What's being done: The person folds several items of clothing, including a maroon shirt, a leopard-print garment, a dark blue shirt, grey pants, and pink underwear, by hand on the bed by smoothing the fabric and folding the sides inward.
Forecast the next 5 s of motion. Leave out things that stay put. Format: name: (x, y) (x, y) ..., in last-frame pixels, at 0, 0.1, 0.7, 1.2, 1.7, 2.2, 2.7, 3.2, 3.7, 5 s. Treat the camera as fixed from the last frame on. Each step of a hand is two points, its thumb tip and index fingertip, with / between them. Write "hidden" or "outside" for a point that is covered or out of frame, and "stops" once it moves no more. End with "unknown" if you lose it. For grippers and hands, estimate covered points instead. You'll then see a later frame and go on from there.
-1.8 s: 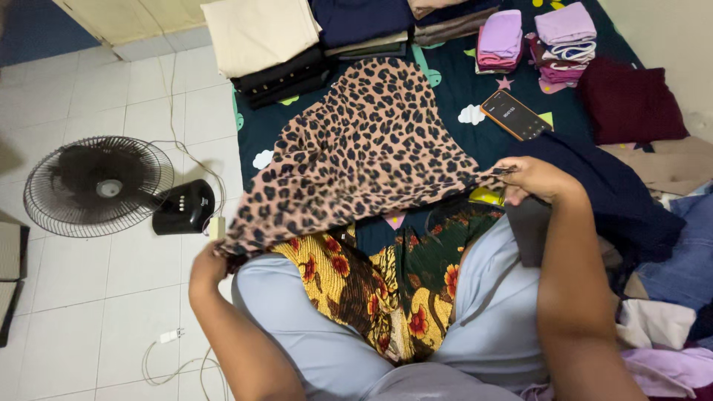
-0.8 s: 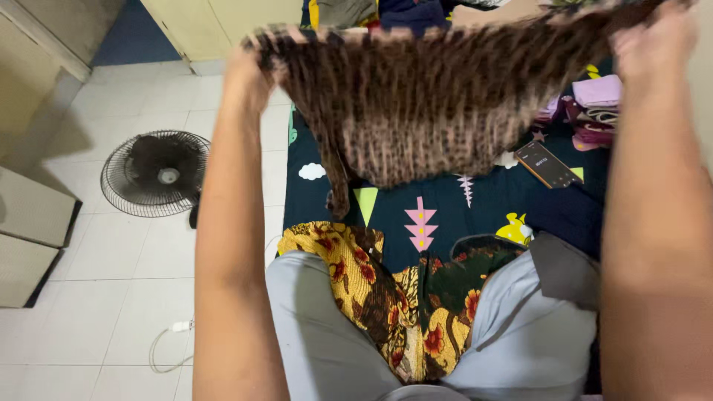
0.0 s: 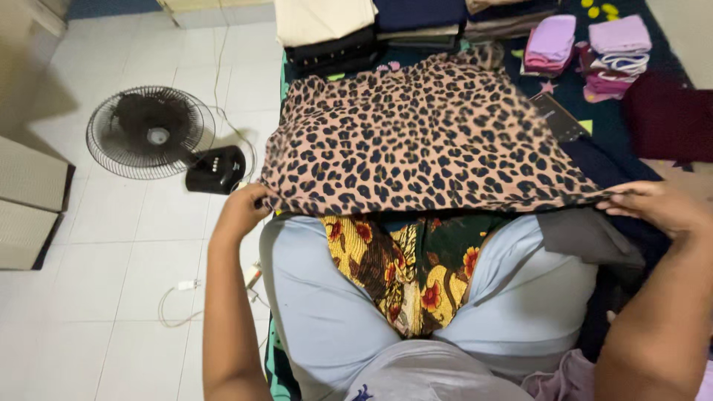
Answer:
leopard-print garment: (412, 145) (409, 149) (398, 136) (395, 126) (399, 132) (408, 134) (408, 134) (408, 134) (405, 124) (405, 140)
yellow and green floral cloth: (390, 267) (390, 267) (390, 267) (390, 267) (390, 267) (374, 260) (342, 268) (348, 290) (365, 278) (365, 278)
left hand: (267, 208)/(273, 194) (268, 221)/(275, 208) (260, 159)/(262, 157) (278, 150)/(265, 135) (342, 179)/(337, 155) (322, 216)/(321, 210) (230, 250)/(231, 259) (248, 341)/(247, 333) (345, 180)/(351, 157) (314, 206)/(302, 170)
right hand: (615, 195)/(602, 193) (602, 200)/(592, 200) (538, 116)/(538, 122) (514, 117)/(525, 98) (471, 157)/(476, 130) (378, 255)/(378, 239) (353, 291)/(362, 287) (366, 294)/(363, 290) (469, 174)/(461, 162) (518, 184)/(516, 163)

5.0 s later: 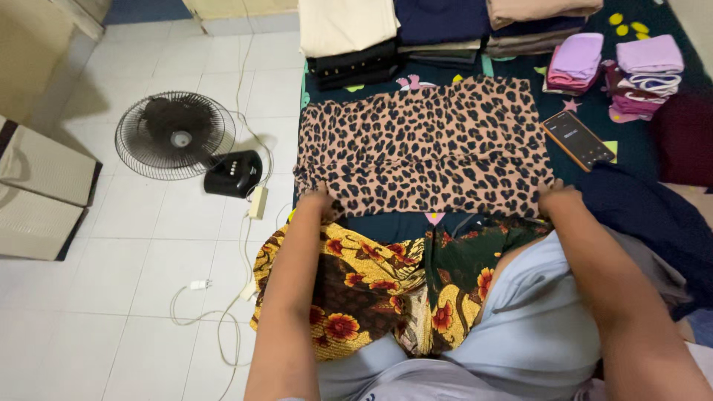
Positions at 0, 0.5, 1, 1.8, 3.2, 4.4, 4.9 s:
leopard-print garment: (423, 153) (422, 156) (420, 155) (424, 152) (417, 180) (420, 188) (424, 185)
left hand: (330, 216)/(318, 179) (334, 185)/(340, 157) (317, 172)/(317, 171) (343, 134)/(342, 114) (311, 206)/(303, 192) (295, 180)/(283, 185) (296, 174)/(290, 172)
right hand: (540, 203)/(539, 180) (506, 166)/(504, 148) (517, 147)/(521, 144) (494, 117)/(489, 98) (515, 193)/(515, 176) (480, 165)/(475, 160) (378, 210)/(367, 188)

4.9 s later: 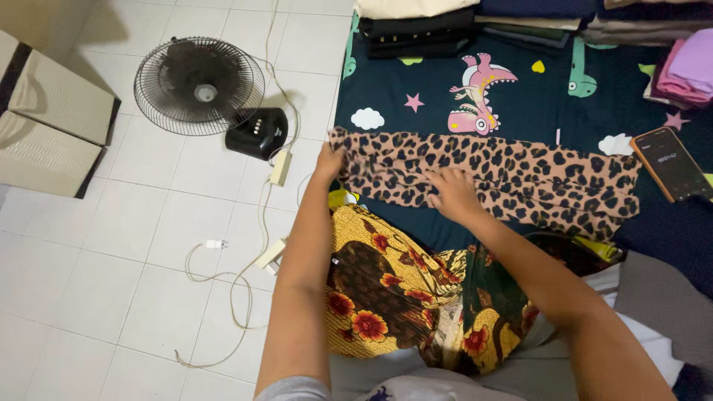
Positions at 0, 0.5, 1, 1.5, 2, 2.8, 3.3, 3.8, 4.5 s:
leopard-print garment: (485, 178) (494, 187) (475, 178) (473, 174) (478, 181) (481, 179) (465, 181) (464, 179) (459, 180)
left hand: (345, 143)/(338, 139) (347, 157)/(344, 137) (381, 187)/(396, 153) (390, 193)/(390, 152) (430, 165)/(424, 140) (564, 197)/(568, 169) (567, 228)/(571, 207) (531, 203)/(534, 185) (502, 179)/(496, 157)
right hand: (432, 198)/(425, 174) (407, 200)/(392, 183) (507, 209)/(499, 192) (591, 225)/(595, 216) (586, 199)/(630, 196) (626, 168)/(620, 158) (550, 171)/(556, 153) (540, 178)/(542, 158) (563, 163)/(573, 151)

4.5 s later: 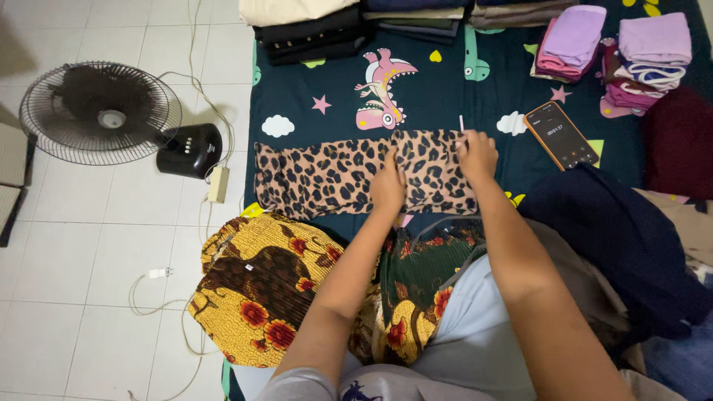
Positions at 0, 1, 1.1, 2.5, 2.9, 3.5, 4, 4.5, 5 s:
leopard-print garment: (365, 176) (384, 174) (388, 173) (379, 173) (389, 170) (385, 168) (390, 170) (389, 168) (356, 177)
left hand: (400, 169)/(391, 149) (362, 169)/(341, 152) (344, 165)/(322, 150) (316, 161)/(310, 146) (355, 181)/(353, 155) (367, 194)/(365, 165) (372, 199)/(378, 167) (424, 217)/(412, 168) (405, 203)/(389, 187)
right hand: (458, 144)/(465, 131) (473, 134)/(483, 138) (478, 132)/(487, 133) (334, 174)/(322, 161) (355, 176)/(339, 162) (448, 162)/(447, 173) (462, 161)/(464, 161) (450, 154)/(442, 148) (366, 163)/(361, 147)

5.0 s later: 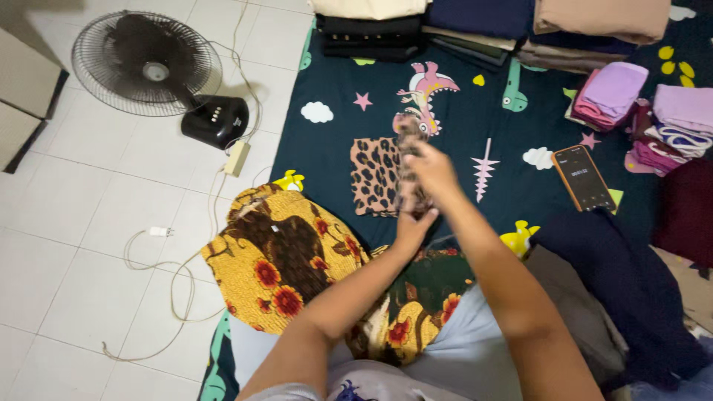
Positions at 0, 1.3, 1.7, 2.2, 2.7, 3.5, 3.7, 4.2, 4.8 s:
leopard-print garment: (392, 175) (408, 179) (410, 178) (416, 178) (431, 184) outside outside outside outside
left hand: (434, 210)/(420, 192) (398, 186)/(389, 171) (389, 170)/(373, 164) (395, 183)/(380, 172) (411, 193)/(399, 179) (507, 224)/(516, 201) stops
right hand: (408, 163)/(405, 147) (428, 178)/(435, 169) (444, 187)/(453, 184) (460, 195)/(445, 194) (441, 191)/(434, 186) outside outside outside (683, 202)/outside

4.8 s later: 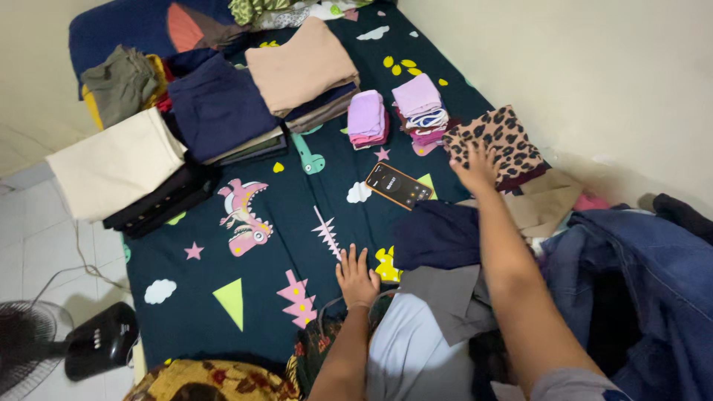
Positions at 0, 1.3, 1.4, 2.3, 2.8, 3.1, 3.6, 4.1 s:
leopard-print garment: (496, 145) (477, 169) stops
dark blue shirt: (440, 236) (270, 333) (253, 341) (228, 336) (236, 312) (234, 325) (229, 346) outside
left hand: (372, 271)/(364, 249) (234, 323)/(248, 305) (220, 332)/(236, 319) (184, 334)/(179, 313) (261, 325)/(249, 301) (259, 332)/(260, 308) (225, 352)/(197, 328) (257, 391)/(242, 359)
right hand: (453, 166)/(471, 142) (283, 307)/(290, 304) (294, 316)/(290, 310) (275, 294)/(279, 273) (275, 308)/(272, 289) (257, 340)/(237, 317) (262, 317)/(244, 307) (258, 368)/(257, 348)

